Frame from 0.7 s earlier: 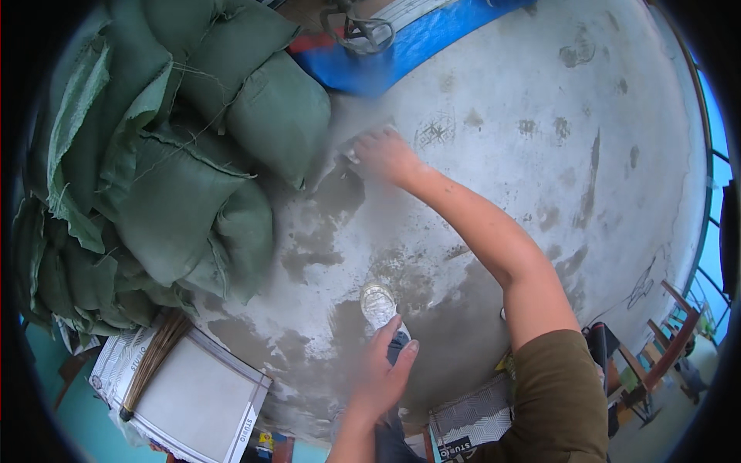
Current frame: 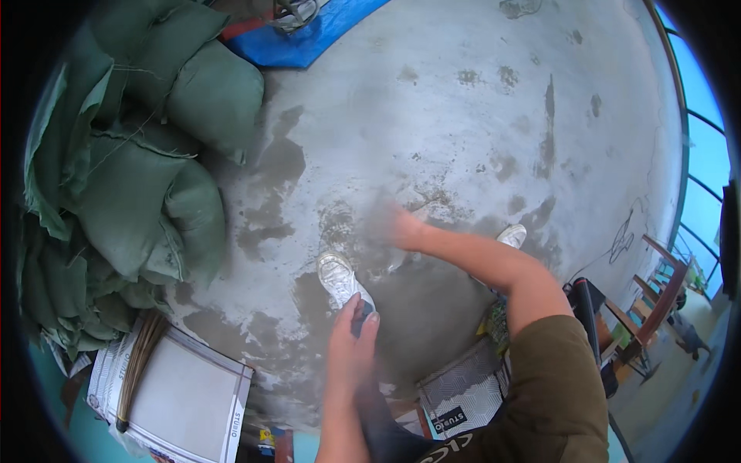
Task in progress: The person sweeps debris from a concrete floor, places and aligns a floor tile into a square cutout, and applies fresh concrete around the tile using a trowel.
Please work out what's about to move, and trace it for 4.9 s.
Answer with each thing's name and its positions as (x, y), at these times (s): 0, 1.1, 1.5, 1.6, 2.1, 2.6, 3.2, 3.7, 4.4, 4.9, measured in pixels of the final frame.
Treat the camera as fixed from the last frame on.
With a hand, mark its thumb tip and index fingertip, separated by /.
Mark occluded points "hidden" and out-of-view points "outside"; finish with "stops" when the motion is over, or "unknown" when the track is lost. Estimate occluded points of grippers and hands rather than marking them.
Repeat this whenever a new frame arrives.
flat metal scraper trowel: (386, 220) (439, 150) (449, 203) (463, 170) (436, 213) (480, 214) (491, 205) (454, 206) (447, 250) (567, 416)
left hand: (372, 318)/(358, 298) (386, 311)/(368, 295) (383, 306)/(366, 292) (378, 308)/(362, 295) (383, 294)/(368, 282) (436, 218)/(416, 195) (442, 221)/(422, 194) unknown
right hand: (380, 238)/(373, 232) (440, 166)/(433, 148) (446, 210)/(446, 189) (476, 186)/(477, 168) (446, 215)/(451, 201) (489, 214)/(486, 212) (501, 204)/(496, 201) (469, 201)/(466, 204) (463, 244)/(455, 241) (575, 413)/(570, 413)

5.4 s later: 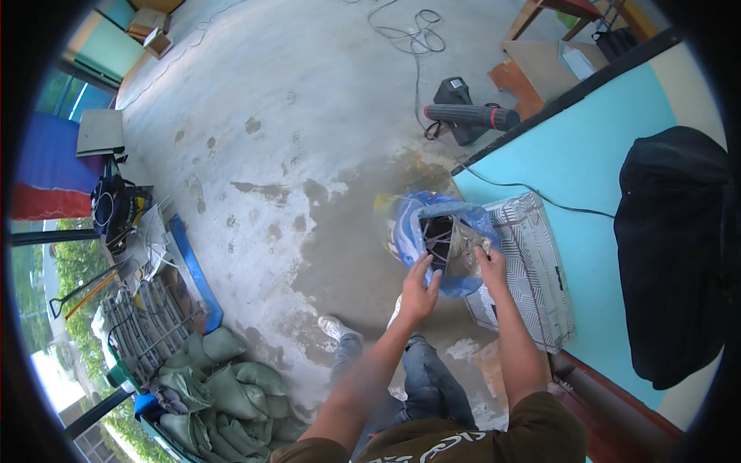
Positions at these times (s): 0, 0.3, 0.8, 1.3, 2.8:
flat metal scraper trowel: (467, 243) (451, 241) (431, 252) (458, 252) (529, 207)
left hand: (433, 273)/(426, 256) (443, 258)/(433, 241) (433, 257)/(421, 256) (444, 244)/(442, 241) (380, 432)/(383, 435)
right hand: (474, 248)/(471, 248) (453, 248)/(457, 254) (439, 255)/(440, 259) (456, 260)/(457, 263) (493, 221)/(496, 216)

